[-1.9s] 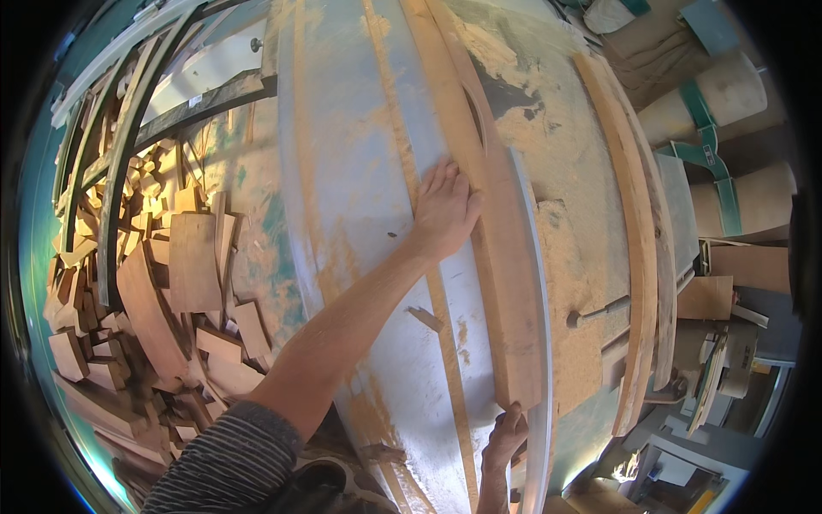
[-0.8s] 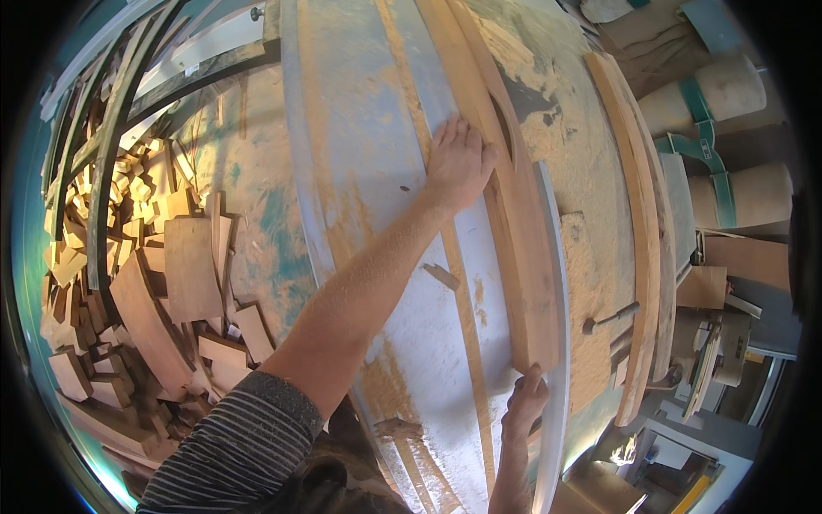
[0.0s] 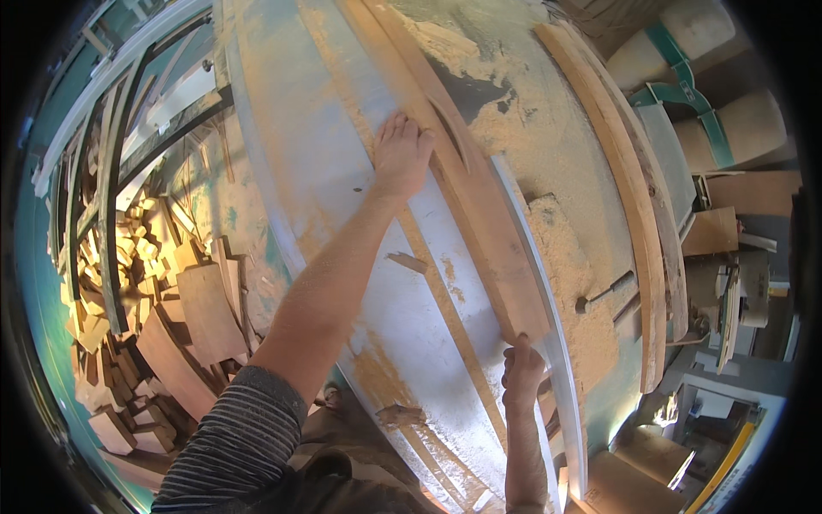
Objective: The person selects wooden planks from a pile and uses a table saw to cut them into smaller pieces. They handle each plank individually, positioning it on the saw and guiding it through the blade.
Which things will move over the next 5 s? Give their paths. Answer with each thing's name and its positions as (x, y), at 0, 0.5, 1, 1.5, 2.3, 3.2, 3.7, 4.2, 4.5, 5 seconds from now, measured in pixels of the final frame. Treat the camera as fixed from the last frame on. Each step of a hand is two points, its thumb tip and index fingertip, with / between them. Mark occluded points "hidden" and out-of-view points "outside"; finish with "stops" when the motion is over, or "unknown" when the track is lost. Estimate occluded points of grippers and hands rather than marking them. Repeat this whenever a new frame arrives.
long wooden plank: (456, 154) (447, 160) (436, 148) (430, 135) (419, 113) (407, 95) (395, 81) (389, 74) (393, 65) (383, 32)
narrow sawn wooden strip: hidden hidden hidden hidden hidden hidden hidden hidden (361, 81) (375, 51)
metal sliding saw table: (385, 270) (385, 270) (385, 270) (385, 270) (385, 270) (385, 270) (385, 270) (385, 270) (385, 270) (319, 128)
left hand: (428, 134)/(414, 127) (419, 127)/(407, 122) (408, 113)/(399, 109) (396, 89)/(389, 91) (383, 71)/(377, 73) (369, 51)/(364, 57) (363, 47)/(358, 51) (359, 40)/(356, 43) (355, 36)/(350, 38) (329, 33)/(325, 27)
right hand: (524, 336)/(510, 359) (515, 335)/(499, 349) (509, 318)/(493, 333) (499, 296)/(485, 307) (487, 260)/(472, 279) (467, 221)/(455, 243) (454, 213)/(435, 229) (441, 203)/(423, 220) (418, 174)/(403, 192) (399, 43)/(410, 40)

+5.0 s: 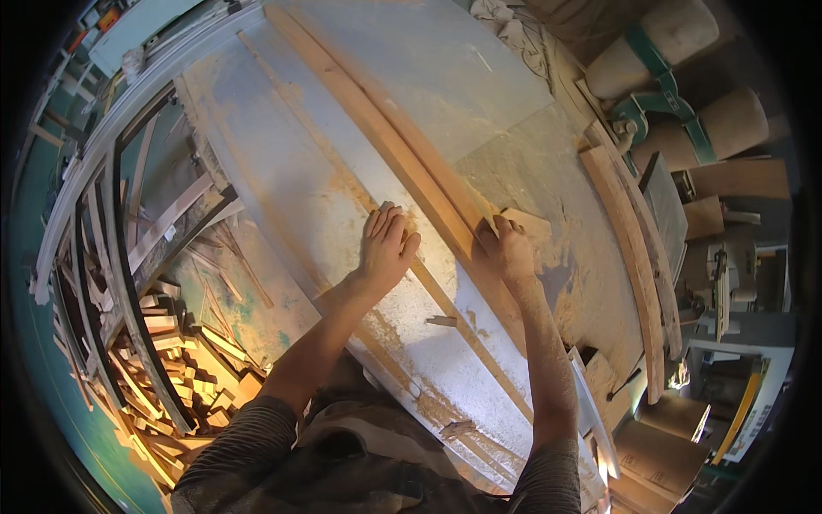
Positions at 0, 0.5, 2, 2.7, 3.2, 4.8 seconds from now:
long wooden plank: (443, 180) (419, 134) (445, 243) (328, 435) (211, 435) hidden
narrow sawn wooden strip: (424, 193) (424, 193) (395, 229) (310, 386) (212, 440) hidden
metal sliding saw table: (405, 302) (355, 252) (339, 379) stops
left hand: (414, 234)/(404, 219) (353, 208)/(344, 197) (373, 258)/(370, 229) (346, 497)/(351, 456) (239, 503)/(238, 483) (254, 465)/(253, 465)
right hand: (489, 238)/(496, 227) (484, 237)/(484, 210) (486, 437)/(498, 397) (434, 507)/(432, 494) (457, 488)/(440, 454) (431, 435)/(435, 423)

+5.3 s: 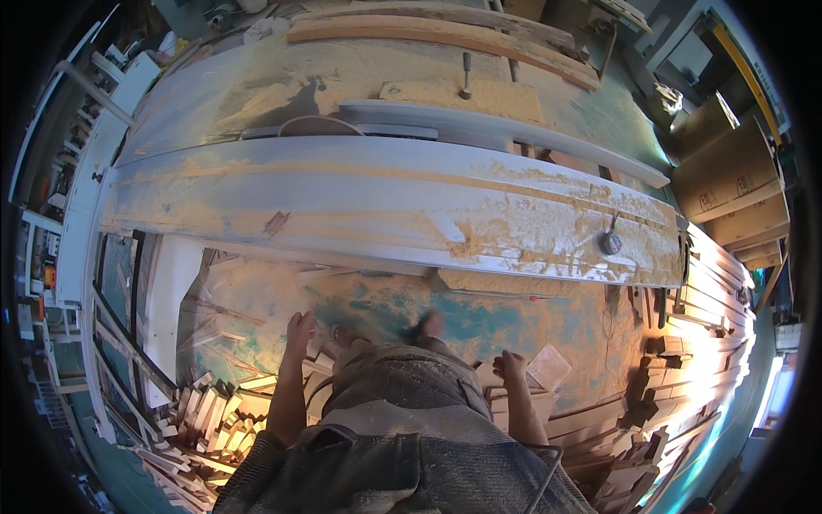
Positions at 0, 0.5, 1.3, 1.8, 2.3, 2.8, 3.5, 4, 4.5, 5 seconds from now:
metal sliding saw table: (392, 206) (383, 202) (366, 213) (330, 200) (323, 219) (327, 218) (349, 205) (447, 219) (492, 221) (582, 235)
small wood scrap: (275, 224) (275, 224) (276, 232) (250, 208) (226, 185) hidden hidden hidden hidden hidden
left hand: (309, 313)/(307, 313) (264, 239)/(272, 250) (267, 232)/(262, 248) (230, 228)/(215, 244) (217, 219)/(207, 218) (243, 192)/(236, 184) (290, 228)/(289, 214) (383, 247)/(389, 237) (464, 250)/(472, 238) (540, 301)/(544, 291)
right hand: (505, 351)/(499, 355) (578, 264)/(562, 265) (592, 269)/(575, 285) (590, 272)/(578, 288) (577, 304)/(562, 306) (422, 412)/(415, 420) (397, 427)/(392, 427) (374, 429)/(374, 431) (369, 410)/(362, 409) (480, 434)/(476, 434)

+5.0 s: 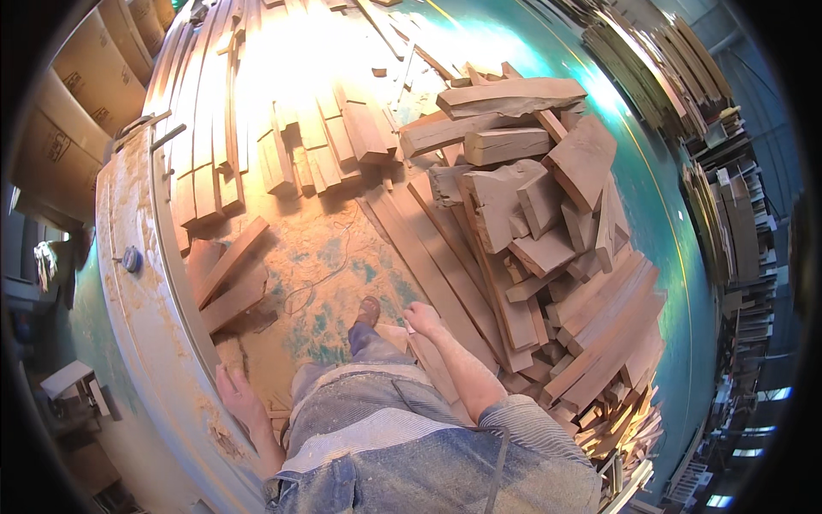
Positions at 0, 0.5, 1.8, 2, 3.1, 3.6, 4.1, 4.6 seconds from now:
metal sliding saw table: (161, 347) (144, 197) hidden hidden hidden hidden hidden hidden
left hand: (234, 374)/(225, 368) (319, 209)/(321, 196) (639, 245)/(630, 267) (644, 233)/(660, 259) (447, 278)/(446, 266) (485, 305)/(483, 286) (497, 296)/(492, 283) (506, 289)/(500, 278)
right hand: (404, 313)/(408, 313) (419, 308)/(423, 314) (431, 375)/(430, 377) (396, 379)/(393, 381) (384, 409)/(378, 412) (353, 400)/(351, 403) (306, 367)/(296, 369) (296, 379)/(284, 380)

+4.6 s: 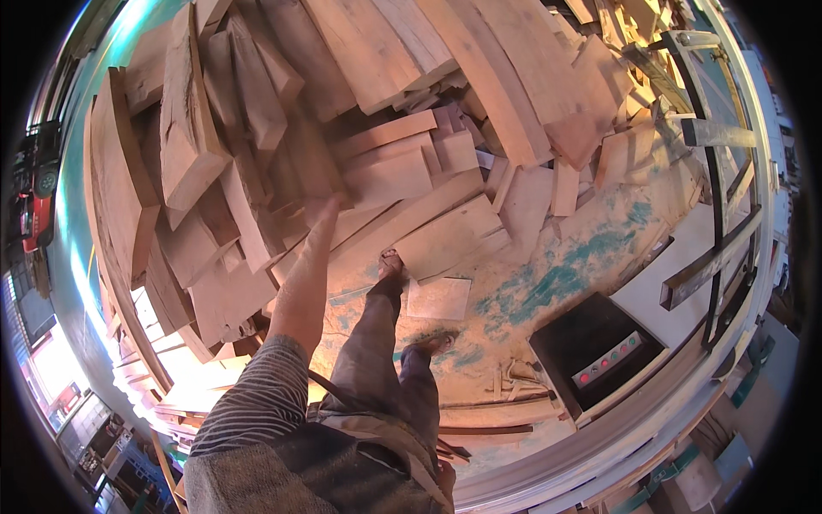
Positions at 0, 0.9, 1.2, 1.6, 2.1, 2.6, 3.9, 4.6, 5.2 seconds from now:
thick wide wooden plank: (385, 234) (385, 234) (385, 234) (385, 234) (385, 234) (385, 234) (397, 223) (404, 244) (389, 358)
short dark wooden board: (310, 154) (313, 143) (314, 145) (314, 142) (309, 131) (309, 153) (320, 173) (320, 173) hidden
left hand: (339, 194)/(327, 196) (340, 191)/(327, 197) (341, 189)/(327, 197) (339, 183)/(324, 192) (325, 179)/(316, 190) (331, 177)/(319, 187) (429, 206)/(424, 183) (430, 230)/(431, 215) (415, 386)/(413, 377)
right hand: (433, 460)/(435, 461) (524, 410)/(519, 411) (515, 398)/(512, 394) (508, 400)/(505, 397) (503, 399)/(501, 396) (499, 401)/(494, 398) (514, 394)/(512, 394) (516, 388)/(514, 386) (501, 349)/(489, 347)

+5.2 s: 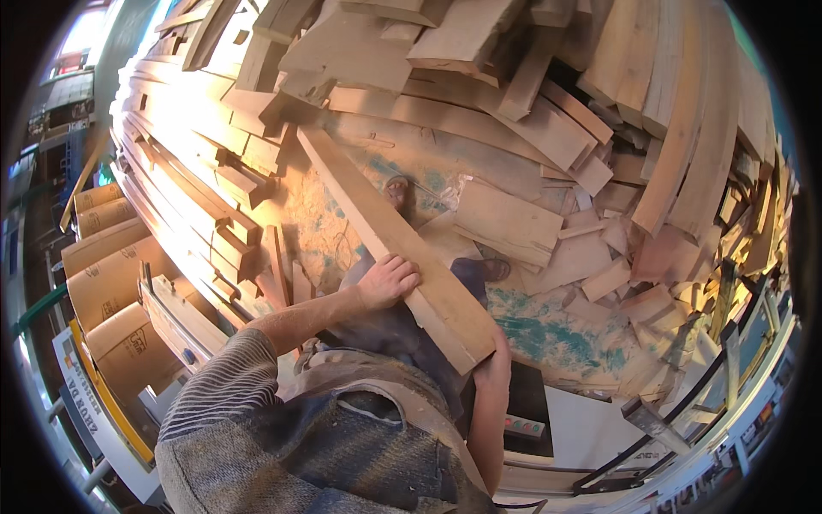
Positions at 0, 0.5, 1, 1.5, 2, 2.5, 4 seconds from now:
thick wide wooden plank: (401, 244) (392, 252) (357, 242) (344, 244) (348, 283) (386, 379) (314, 440)
left hand: (409, 287)/(419, 277) (319, 217)/(320, 215) (318, 195)/(333, 200) (319, 192)/(339, 192) (325, 209)/(343, 215) (399, 244)/(412, 255) (329, 245)/(327, 245)
right hand: (504, 327)/(490, 318) (480, 346)/(490, 337) (430, 351)/(447, 342) (398, 370)/(424, 362) (426, 467)/(455, 443) outside (263, 504)/outside

